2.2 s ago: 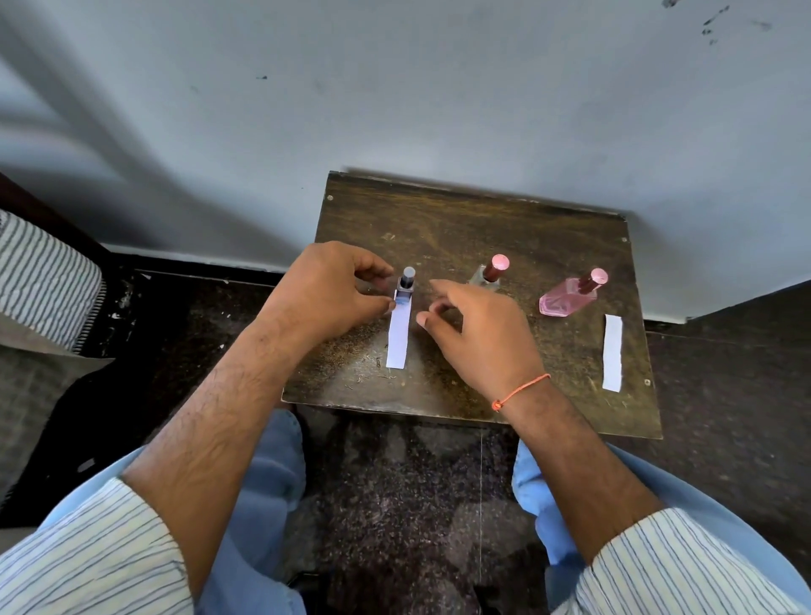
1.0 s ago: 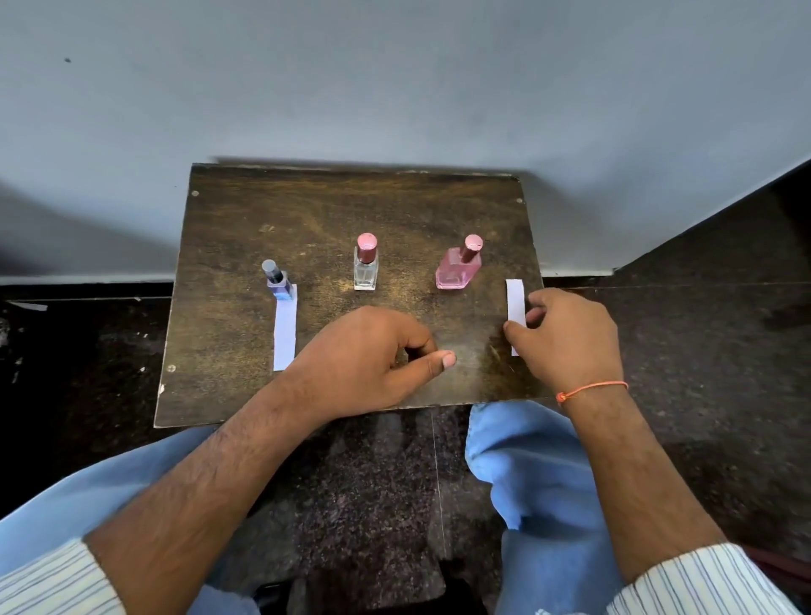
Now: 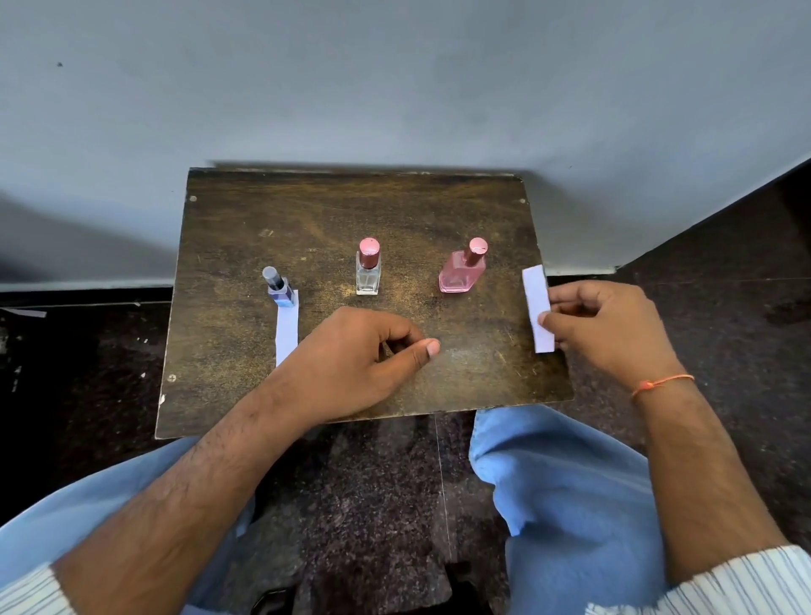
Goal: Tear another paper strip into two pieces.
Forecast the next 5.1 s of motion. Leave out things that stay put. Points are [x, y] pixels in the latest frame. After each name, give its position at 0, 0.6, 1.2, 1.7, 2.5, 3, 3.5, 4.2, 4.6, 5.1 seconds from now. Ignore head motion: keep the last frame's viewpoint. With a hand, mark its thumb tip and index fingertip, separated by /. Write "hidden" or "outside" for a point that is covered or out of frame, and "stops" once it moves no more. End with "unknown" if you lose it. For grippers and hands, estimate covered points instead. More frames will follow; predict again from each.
white paper strip: [539, 308] [409, 343] [383, 337] [384, 338] [383, 338] [386, 339] [396, 329] [384, 363] [382, 322] [394, 309]
left hand: [433, 344]/[418, 365] [413, 339]/[405, 356] [390, 328]/[384, 345] [392, 328]/[384, 346] [391, 326]/[385, 344] [390, 327]/[384, 344] [388, 310]/[400, 324] [396, 319]/[424, 317] [410, 322]/[430, 316] [409, 345]/[432, 331]
right hand: [544, 321]/[541, 302] [432, 354]/[435, 324] [411, 390]/[402, 338] [413, 387]/[404, 339] [415, 385]/[403, 338] [414, 387]/[401, 341] [428, 340]/[426, 345] [429, 343]/[429, 332] [421, 337]/[432, 326] [428, 351]/[428, 336]

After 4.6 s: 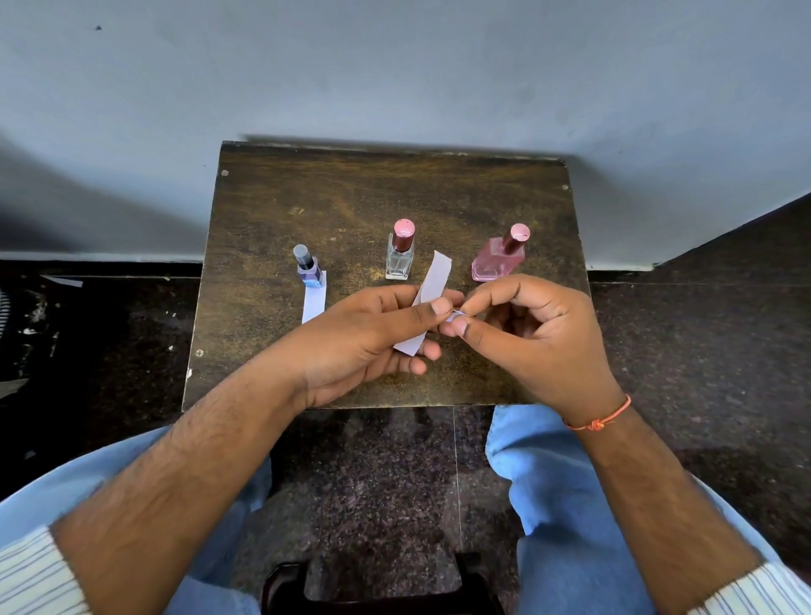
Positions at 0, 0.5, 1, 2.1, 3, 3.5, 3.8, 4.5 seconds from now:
white paper strip: [423, 308] [435, 293] [436, 301] [431, 326] [422, 296] [431, 306] [435, 307] [551, 356]
white paper strip: [454, 317] hidden hidden [458, 349] [483, 303] [499, 296] [565, 252] [607, 231]
left hand: [445, 310]/[464, 305] [442, 334]/[465, 320] [442, 347]/[465, 329] [446, 360]/[461, 320] [435, 300]/[448, 329] [438, 307]/[461, 336] [428, 306]/[436, 334] [555, 330]/[547, 357]
right hand: [453, 326]/[467, 315] [461, 341]/[461, 326] [471, 344]/[465, 326] [465, 343]/[461, 330] [463, 326]/[470, 291] [506, 293]/[508, 280] [576, 256]/[579, 246] [631, 249]/[629, 234]

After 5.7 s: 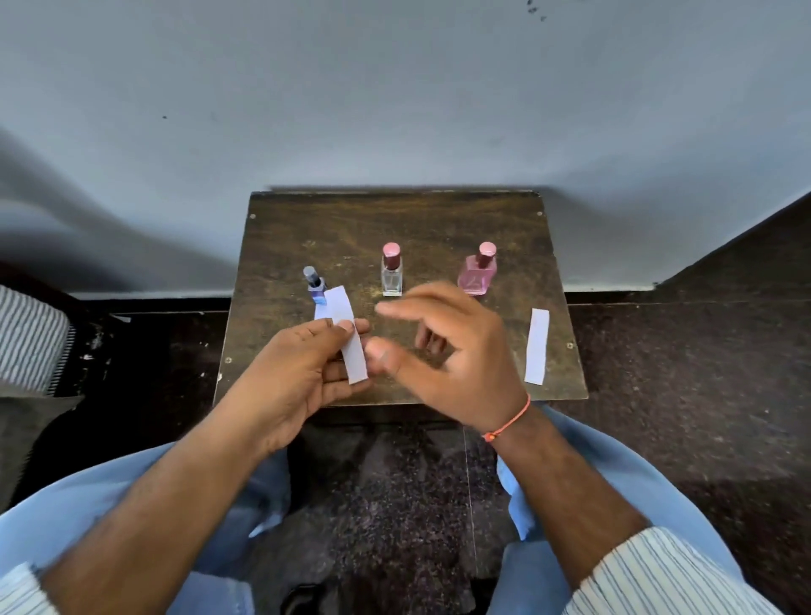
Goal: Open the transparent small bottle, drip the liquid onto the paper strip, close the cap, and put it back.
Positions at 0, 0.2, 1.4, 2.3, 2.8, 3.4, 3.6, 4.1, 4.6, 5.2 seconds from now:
white paper strip: [347, 334] [344, 331] [363, 277] [247, 295] [230, 305] [387, 323] [382, 317] [395, 316] [399, 334] [397, 330]
small clear glass bottle: [392, 279] [392, 279] [402, 336] [399, 338] [397, 332] [435, 318] [441, 319] [439, 320] [445, 310] [439, 319]
shiny pink bottle cap: [392, 255] [392, 255] [398, 292] [272, 308] [270, 321] [269, 335] stops
left hand: [350, 324]/[373, 329] [346, 322]/[365, 329] [376, 296]/[392, 284] [280, 317]/[275, 309] [276, 321]/[260, 322] [385, 320]/[392, 296] [376, 311]/[392, 313] [388, 314]/[395, 315] [394, 321]/[404, 334] [391, 320]/[402, 330]
right hand: [383, 332]/[390, 304] [409, 286]/[422, 250] [401, 326]/[395, 308] [396, 340]/[394, 318] [397, 328]/[390, 318] [443, 270]/[403, 311] [448, 268]/[412, 313] [436, 264]/[400, 308] [403, 313]/[405, 314] [433, 268]/[423, 314]

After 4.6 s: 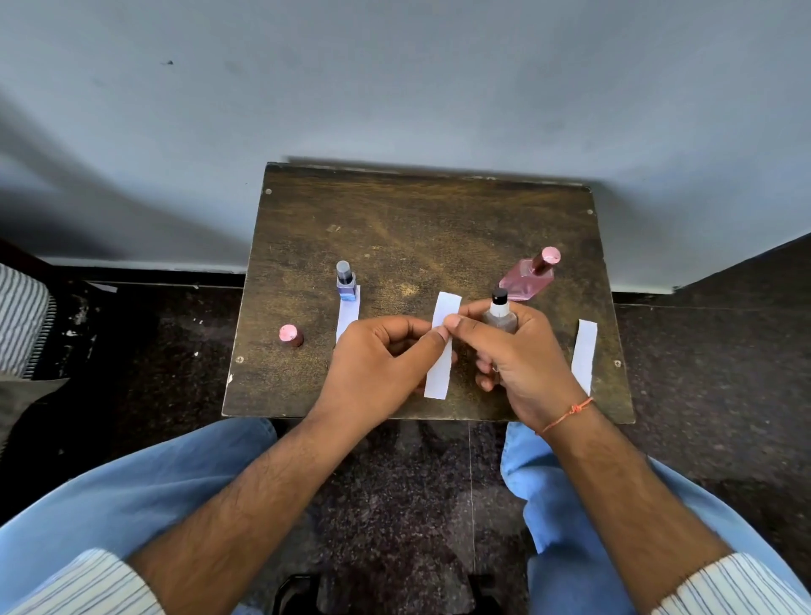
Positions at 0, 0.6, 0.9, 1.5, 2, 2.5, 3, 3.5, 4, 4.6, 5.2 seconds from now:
white paper strip: [442, 345] [440, 339] [444, 343] [442, 343] [444, 344] [441, 343] [434, 328] [426, 340] [414, 335] stops
small clear glass bottle: [499, 322] [494, 335] [500, 330] [513, 321] [515, 318] [514, 316] [491, 328] [472, 332] [445, 330] [445, 330] [456, 326]
left hand: [438, 330]/[449, 346] [433, 328]/[445, 340] [436, 330]/[448, 339] [434, 330]/[446, 336] [435, 331]/[445, 337] [434, 330]/[444, 336] [430, 315]/[437, 318] [418, 335]/[422, 320] [409, 332]/[415, 307] [410, 331]/[417, 292] [416, 334]/[419, 293]
right hand: [448, 321]/[452, 324] [494, 275]/[473, 325] [477, 292]/[481, 341] [486, 296]/[493, 335] [489, 292]/[495, 333] [485, 287]/[488, 331] [449, 325]/[466, 352] [441, 333]/[463, 360] [417, 328]/[458, 355] [415, 323]/[458, 355] [423, 325]/[444, 333]

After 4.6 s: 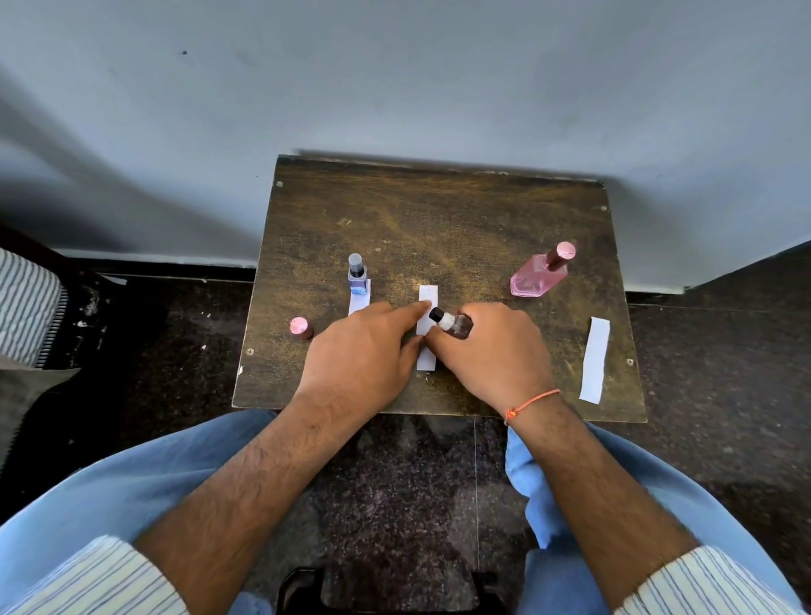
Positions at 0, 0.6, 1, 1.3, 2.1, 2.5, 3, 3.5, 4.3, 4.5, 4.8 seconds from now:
small clear glass bottle: [456, 325] [468, 321] [454, 313] [448, 316] [460, 326] [452, 337] [451, 333] [442, 296] [432, 283] stops
shiny pink bottle cap: [300, 327] [300, 327] [300, 327] [297, 324] [401, 319] [401, 325] [410, 316] [443, 271] [444, 259] stops
left hand: [421, 326]/[428, 286] [427, 328]/[430, 287] [328, 318]/[316, 277] [306, 337]/[300, 317] [401, 337]/[405, 305] [402, 340]/[410, 306] [410, 335]/[416, 303] [414, 340]/[415, 287] [415, 369]/[431, 342] stops
right hand: [425, 317]/[469, 350] [434, 320]/[455, 328] [442, 321]/[451, 303] [428, 330]/[442, 303] [449, 343]/[446, 311] [435, 349]/[435, 307] [434, 349]/[437, 310] [440, 307]/[451, 277] [438, 293]/[446, 260] stops

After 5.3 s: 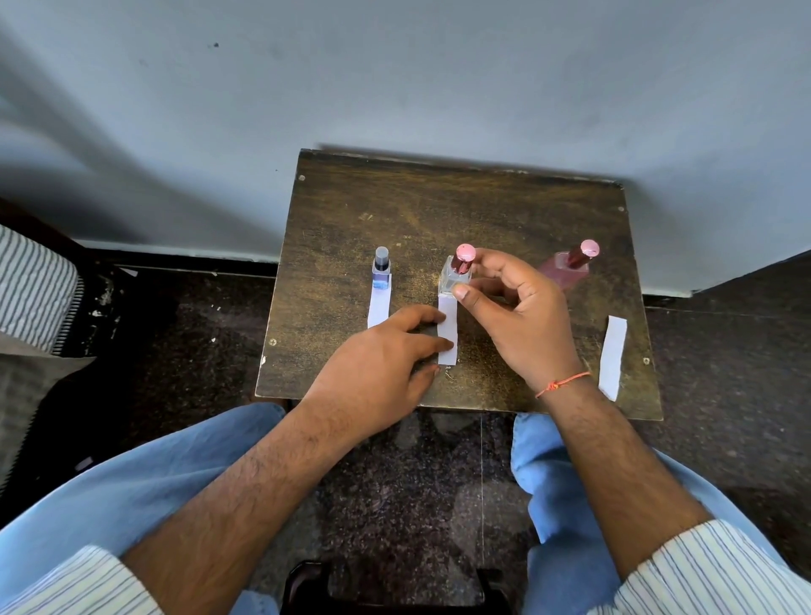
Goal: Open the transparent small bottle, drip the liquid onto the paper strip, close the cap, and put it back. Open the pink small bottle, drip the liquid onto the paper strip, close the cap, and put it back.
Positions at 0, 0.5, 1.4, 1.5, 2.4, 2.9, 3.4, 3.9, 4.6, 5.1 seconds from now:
small pink glass bottle: [564, 270] [564, 270] [564, 270] [564, 270] [556, 287] [508, 332] [518, 329] [589, 280] [580, 280] [555, 291]
shiny pink bottle cap: [585, 252] [585, 252] [585, 252] [585, 252] [574, 257] [524, 295] [512, 263] [539, 328] [512, 336] [495, 337]
left hand: [440, 362]/[454, 337] [441, 359]/[453, 334] [502, 353]/[503, 349] [510, 349]/[513, 341] [518, 334]/[531, 318] [526, 312]/[517, 276] [510, 279]/[505, 265] [531, 340]/[533, 318] [509, 345]/[508, 320] [493, 343]/[491, 316]
right hand: [459, 291]/[465, 253] [460, 295]/[471, 250] [507, 324]/[502, 308] [520, 316]/[533, 322] [541, 292]/[563, 257] [508, 334]/[508, 299] [512, 337]/[516, 295] [575, 283]/[600, 248] [571, 283]/[590, 249] [547, 299]/[555, 264]

